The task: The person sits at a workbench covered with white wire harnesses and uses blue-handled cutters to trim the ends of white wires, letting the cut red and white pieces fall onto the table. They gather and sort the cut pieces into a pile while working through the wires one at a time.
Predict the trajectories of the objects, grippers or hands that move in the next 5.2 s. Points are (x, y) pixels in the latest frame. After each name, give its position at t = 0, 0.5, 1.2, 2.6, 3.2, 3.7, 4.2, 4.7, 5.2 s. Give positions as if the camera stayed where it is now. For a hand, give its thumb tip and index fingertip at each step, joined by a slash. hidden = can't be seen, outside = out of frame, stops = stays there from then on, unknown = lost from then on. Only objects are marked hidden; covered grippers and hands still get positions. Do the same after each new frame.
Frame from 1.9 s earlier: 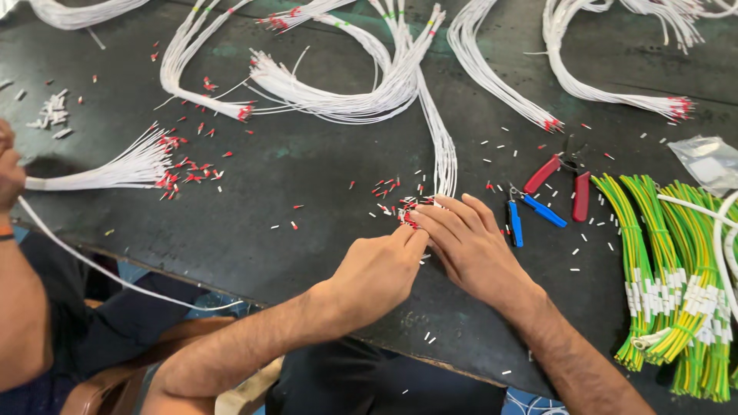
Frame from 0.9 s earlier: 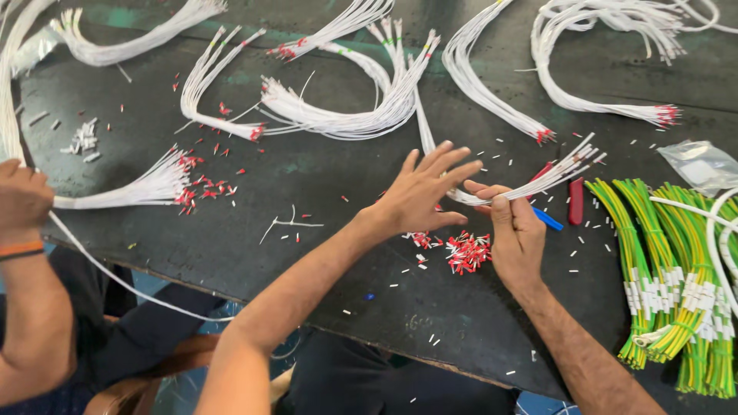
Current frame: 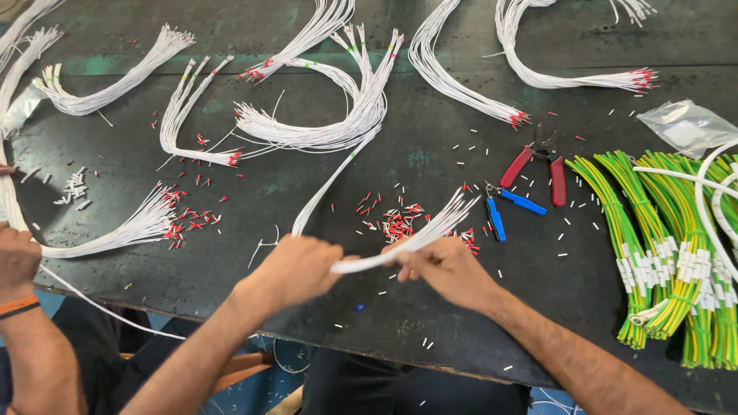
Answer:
white wire bundle with green tape band: (300, 240) (284, 285) (292, 284) (251, 205) (246, 211) (250, 199) (252, 202) (254, 211) (255, 201)
left hand: (353, 266)/(328, 269) (382, 298)/(369, 302) (427, 296)/(429, 304) (356, 187)/(361, 200) (351, 197)/(365, 204) (362, 199)/(369, 199) (364, 202)/(367, 208) (361, 205)/(376, 215) (365, 206)/(371, 216)
right hand: (401, 258)/(400, 271) (412, 248)/(400, 205) (447, 267)/(381, 243) (382, 175)/(383, 178) (372, 185)/(369, 164) (376, 193)/(374, 181) (373, 185)/(373, 178) (390, 187)/(382, 173) (374, 199)/(369, 188)

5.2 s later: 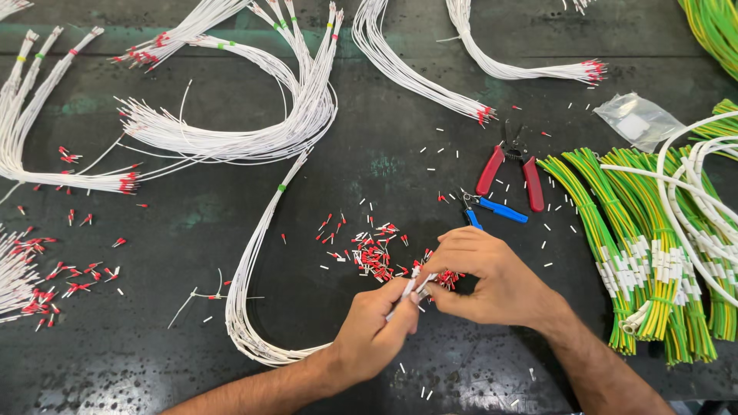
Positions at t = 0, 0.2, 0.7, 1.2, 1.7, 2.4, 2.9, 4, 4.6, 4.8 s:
white wire bundle with green tape band: (236, 320) (236, 323) (236, 329) (236, 345) (228, 334) (228, 329) (224, 325) (236, 318) stops
blue-handled cutters: (487, 211) (487, 211) (487, 211) (487, 211) (487, 211) (474, 221) (476, 204) (433, 254) (425, 261) (425, 261)
left hand: (413, 298)/(420, 309) (419, 301)/(425, 306) (412, 297)/(425, 299) (411, 298)/(428, 309) (386, 294)/(390, 283) (384, 298)/(409, 300) (382, 289)/(399, 286) (393, 275)/(398, 269) (389, 271)/(395, 259) (390, 271)/(396, 258)
right hand: (433, 293)/(426, 278) (437, 291)/(436, 278) (428, 276)/(432, 266) (510, 252)/(507, 250) (475, 265)/(495, 209) (480, 252)/(498, 208) (482, 221)/(494, 211) (432, 271)/(434, 238) (423, 275)/(424, 241) (423, 276)/(424, 242)

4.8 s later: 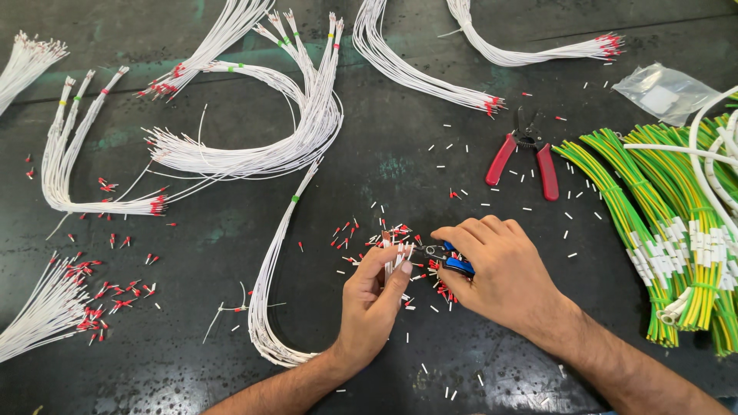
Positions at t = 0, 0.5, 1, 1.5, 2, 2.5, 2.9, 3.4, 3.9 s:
blue-handled cutters: (450, 257) (450, 259) (452, 260) (452, 273) (453, 258) (457, 263) stops
left hand: (406, 268)/(411, 254) (407, 267)/(413, 255) (407, 267)/(412, 254) (402, 264)/(409, 253) (400, 262)/(409, 256) (413, 272)/(415, 261) (420, 280)/(416, 266) (413, 276)/(416, 276) (419, 280)/(418, 274)
right hand: (441, 271)/(438, 236) (441, 275)/(437, 229) (443, 276)/(440, 227) (438, 290)/(428, 273) (430, 265)/(424, 244) (434, 266)/(433, 259) (433, 270)/(436, 274) (424, 274)/(426, 263) (430, 272)/(431, 266)

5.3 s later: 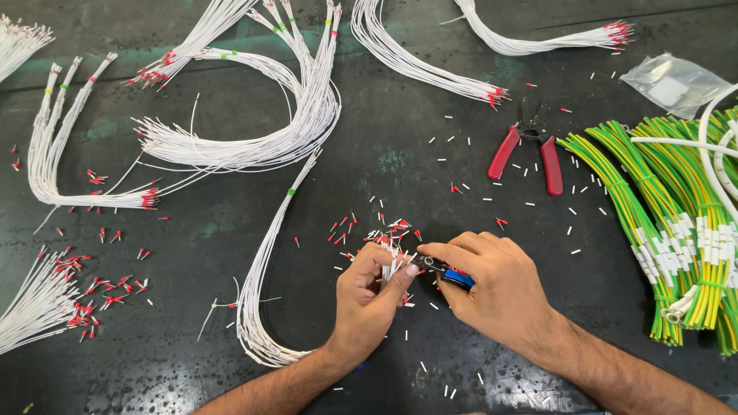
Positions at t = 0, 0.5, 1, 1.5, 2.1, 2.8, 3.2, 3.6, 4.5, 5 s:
blue-handled cutters: (449, 272) (451, 275) (452, 295) (445, 275) (461, 255) (456, 265) (450, 275) (456, 259) (450, 267) (452, 272)
left hand: (410, 270)/(403, 272) (411, 270)/(412, 269) (404, 274)/(411, 271) (407, 273)/(414, 269) (405, 270)/(413, 267) (415, 280)/(414, 283) (415, 279)/(412, 279) (417, 281)/(415, 277) (408, 271)/(411, 275) (408, 267)/(409, 271)
right hand: (443, 281)/(426, 251) (432, 291)/(424, 276) (432, 293)/(420, 301) (431, 297)/(413, 285) (439, 267)/(432, 252) (430, 278)/(430, 258) (437, 285)/(431, 263) (432, 274)/(435, 269) (429, 270)/(424, 251) (446, 283)/(428, 248)

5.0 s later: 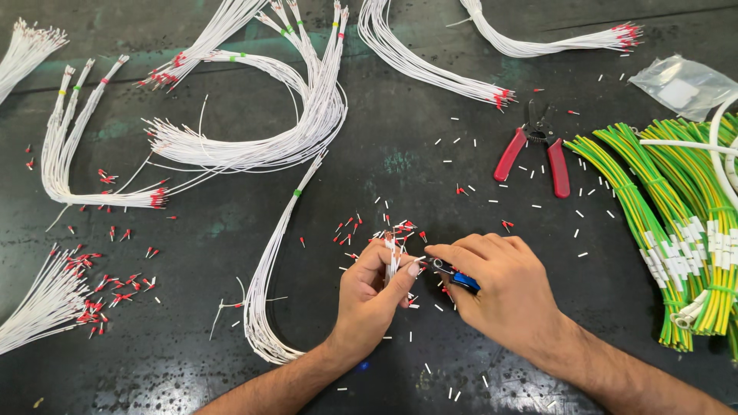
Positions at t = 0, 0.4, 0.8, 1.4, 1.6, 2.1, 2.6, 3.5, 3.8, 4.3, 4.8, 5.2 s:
right hand: (451, 286)/(433, 250) (444, 280)/(431, 251) (442, 282)/(430, 252) (434, 281)/(426, 261) (429, 282)/(422, 267) (435, 279)/(425, 256) (431, 290)/(415, 280) (433, 281)/(423, 260) (431, 285)/(423, 268) (429, 289)/(418, 276) (431, 291)/(419, 281) (431, 292)/(419, 282)

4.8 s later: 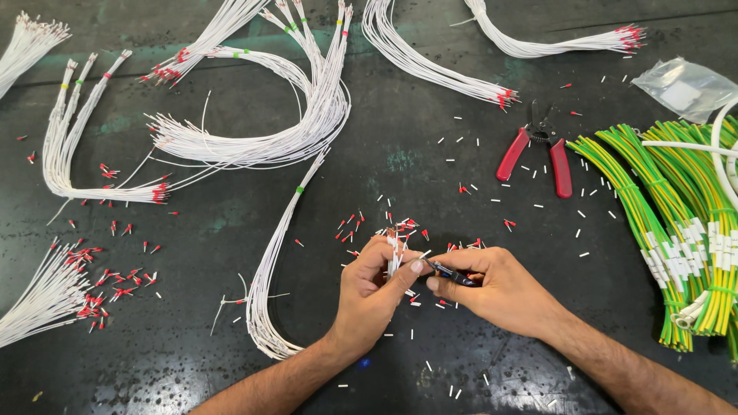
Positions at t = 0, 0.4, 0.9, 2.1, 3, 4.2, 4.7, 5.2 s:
blue-handled cutters: (453, 274) (453, 274) (451, 273) (451, 275) (461, 277) (467, 267) (459, 270) (457, 273)
left hand: (416, 266)/(421, 265) (416, 268)/(422, 261) (414, 264)/(420, 264) (416, 268)/(421, 264) (420, 268)/(418, 275) (409, 270)/(426, 281) (417, 271)/(430, 284) (412, 278)/(413, 304)
right hand: (435, 286)/(423, 277) (435, 288)/(422, 278) (431, 285)/(422, 275) (432, 290)/(422, 284) (444, 281)/(431, 252) (451, 275)/(433, 245) (441, 276)/(423, 250) (436, 283)/(419, 260)

